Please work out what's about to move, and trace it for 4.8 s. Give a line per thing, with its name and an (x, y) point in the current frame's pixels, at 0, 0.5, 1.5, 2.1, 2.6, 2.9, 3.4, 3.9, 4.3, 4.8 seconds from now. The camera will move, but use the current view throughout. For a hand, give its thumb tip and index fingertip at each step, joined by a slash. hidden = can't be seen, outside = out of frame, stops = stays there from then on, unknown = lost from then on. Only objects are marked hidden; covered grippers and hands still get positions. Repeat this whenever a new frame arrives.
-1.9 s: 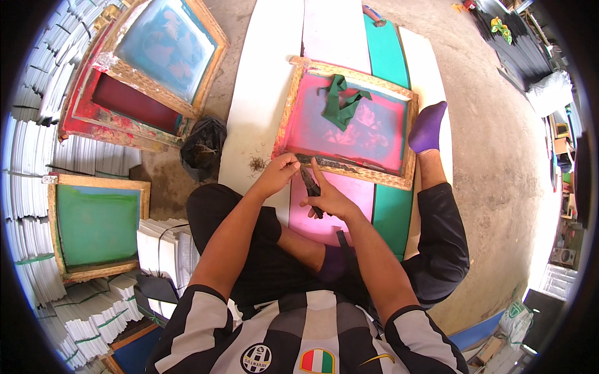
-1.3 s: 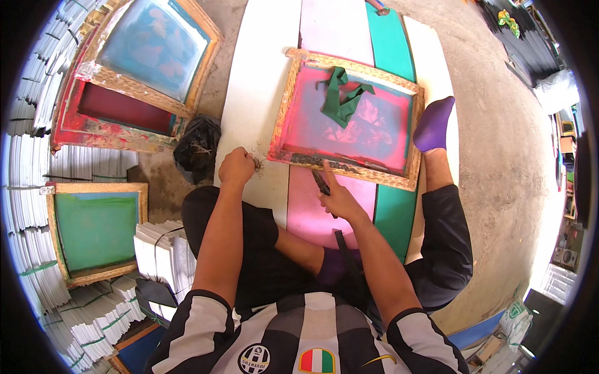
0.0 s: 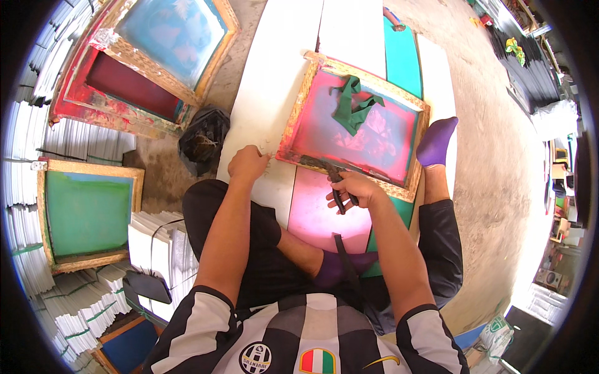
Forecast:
black pliers: (338, 182) (334, 181) (306, 190) (328, 189) (329, 182) (329, 181) (323, 182) (322, 190) (312, 193) (323, 187)
left hand: (270, 156)/(258, 159) (275, 156)/(262, 159) (302, 168)/(299, 171) (267, 154)/(257, 154) (260, 156)/(252, 152) (272, 153)/(265, 148) (276, 158)/(272, 153) (297, 165)/(296, 158) (301, 172)/(301, 169) (256, 155)/(248, 153)
right hand: (331, 183)/(330, 183) (329, 187)/(331, 189) (300, 199)/(299, 193) (321, 193)/(324, 192) (323, 188)/(325, 189) (324, 187)/(326, 185) (318, 186)/(318, 186) (317, 195)/(313, 189) (306, 200)/(303, 189) (317, 190)/(316, 189)

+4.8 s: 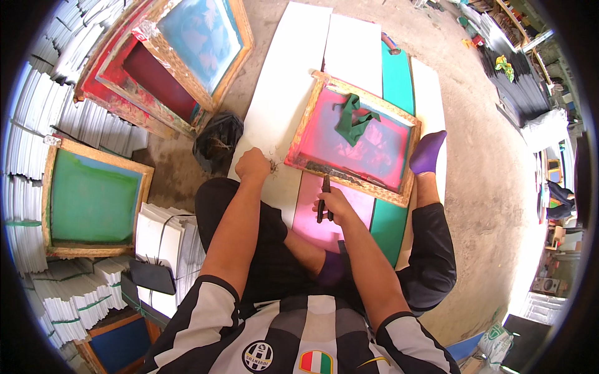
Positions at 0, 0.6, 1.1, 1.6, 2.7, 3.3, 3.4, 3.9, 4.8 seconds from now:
black pliers: (326, 193) (325, 190) (324, 191) (309, 194) (322, 189) (321, 194) (321, 195) (310, 195) (323, 188)
left hand: (265, 160)/(258, 159) (284, 167)/(288, 163) (285, 168)/(284, 164) (302, 177)/(304, 174) (277, 161)/(275, 157) (283, 166)/(288, 156) (287, 165)/(290, 156) (303, 176)/(301, 174) (276, 163)/(276, 158)
right hand: (320, 195)/(319, 194) (319, 193)/(318, 194) (315, 195)/(316, 191) (302, 201)/(300, 195) (316, 192)/(315, 192) (313, 198)/(312, 192) (313, 200)/(311, 194) (303, 202)/(299, 193) (316, 188)/(316, 187)

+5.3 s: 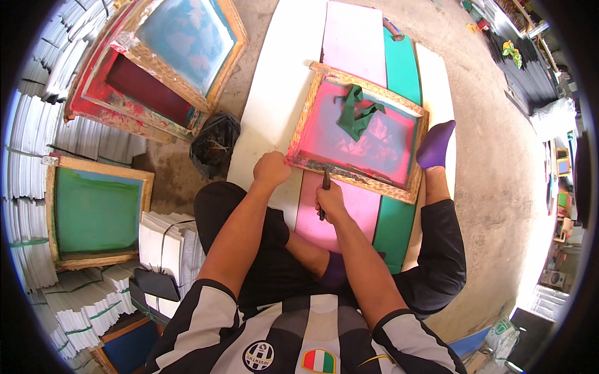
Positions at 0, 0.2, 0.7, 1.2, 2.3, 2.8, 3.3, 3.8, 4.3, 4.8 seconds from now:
black pliers: (326, 186) (324, 188) (323, 189) (324, 186) (329, 179) (327, 181) (319, 198) (319, 201) (329, 189) (332, 188)
left hand: (283, 165)/(283, 165) (282, 165)/(282, 165) (280, 165)/(282, 162) (283, 164)/(283, 163) (287, 165)/(283, 163) (284, 165)/(282, 163) (307, 179)/(309, 174) (306, 183)/(305, 181) (264, 165)/(259, 162) (267, 164)/(258, 161)
right hand: (319, 191)/(318, 190) (317, 191)/(316, 189) (316, 192)/(315, 186) (318, 189)/(324, 187) (324, 187)/(331, 183) (325, 188)/(329, 184) (313, 204)/(311, 200) (313, 211)/(309, 200) (325, 189)/(319, 185) (325, 186)/(321, 189)

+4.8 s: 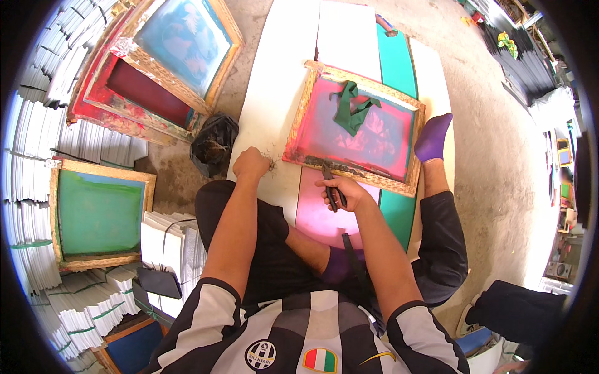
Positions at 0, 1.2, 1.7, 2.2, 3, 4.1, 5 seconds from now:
black pliers: (330, 183) (315, 188) (335, 183) (336, 180) (330, 179) (325, 183) (329, 179)
left hand: (266, 162)/(257, 159) (307, 168)/(306, 172) (271, 164)/(265, 162) (276, 165)/(272, 163) (280, 167)/(278, 166) (282, 165)/(277, 164) (283, 162)/(282, 159)
right hand: (323, 182)/(320, 185) (311, 194)/(313, 193) (328, 182)/(327, 183) (329, 179)/(330, 183) (328, 184)/(329, 187) (316, 187)/(315, 184) (325, 182)/(326, 188)

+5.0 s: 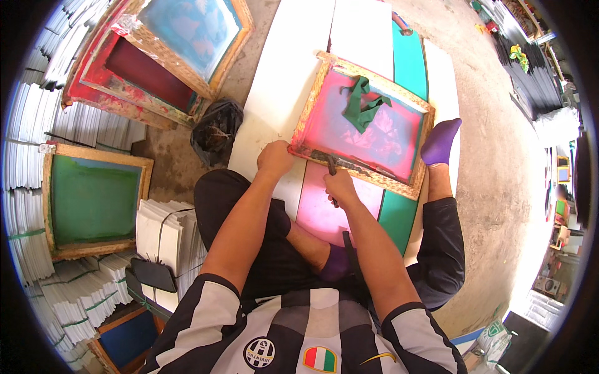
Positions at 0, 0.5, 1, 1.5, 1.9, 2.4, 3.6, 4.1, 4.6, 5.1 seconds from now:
black pliers: (333, 174) (330, 172) (319, 184) (308, 186) (326, 181) (323, 176) (315, 187) (327, 179) (328, 177) (324, 180)
left hand: (287, 153)/(286, 150) (285, 156)/(287, 149) (309, 167)/(312, 160) (294, 167)/(292, 163) (271, 155)/(259, 150) (282, 155)/(277, 153) (307, 167)/(307, 164) (269, 156)/(265, 154) (279, 156)/(277, 152) (284, 155)/(283, 150)
right hand: (328, 178)/(329, 183) (324, 175)/(326, 178) (312, 187)/(313, 192) (300, 190)/(299, 189) (316, 181)/(316, 179) (318, 179)/(318, 183) (309, 194)/(306, 193) (320, 181)/(320, 186) (323, 179)/(322, 183) (314, 185)/(316, 182)

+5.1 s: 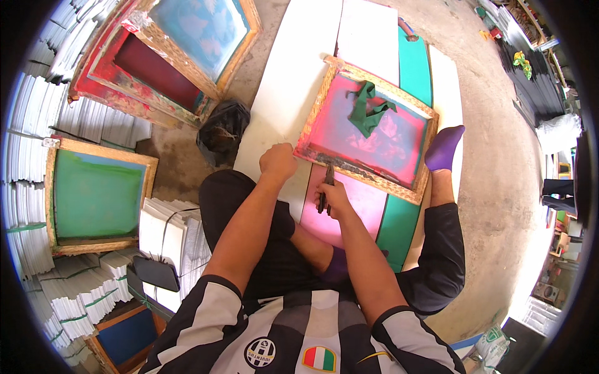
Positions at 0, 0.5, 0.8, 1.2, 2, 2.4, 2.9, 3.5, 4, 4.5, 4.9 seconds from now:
black pliers: (328, 182) (320, 188) (328, 182) (332, 177) (327, 177) (327, 181) (329, 175) (326, 188) (317, 185) (327, 184) (331, 179)
left hand: (290, 157)/(289, 152) (312, 167)/(314, 165) (293, 158)/(290, 157) (288, 157)/(284, 157) (285, 157)/(280, 155) (298, 157)/(291, 156) (303, 157)/(296, 157) (312, 161)/(307, 158) (314, 160)/(309, 160) (295, 149)/(287, 151) (280, 153)/(268, 151)
right hand: (319, 187)/(320, 185) (312, 196)/(309, 190) (320, 186)/(318, 182) (325, 181)/(324, 184) (324, 181)/(323, 191) (319, 182)/(318, 187) (322, 178)/(322, 185) (318, 188)/(318, 192) (310, 189)/(305, 184) (319, 185)/(317, 185) (324, 179)/(323, 184)

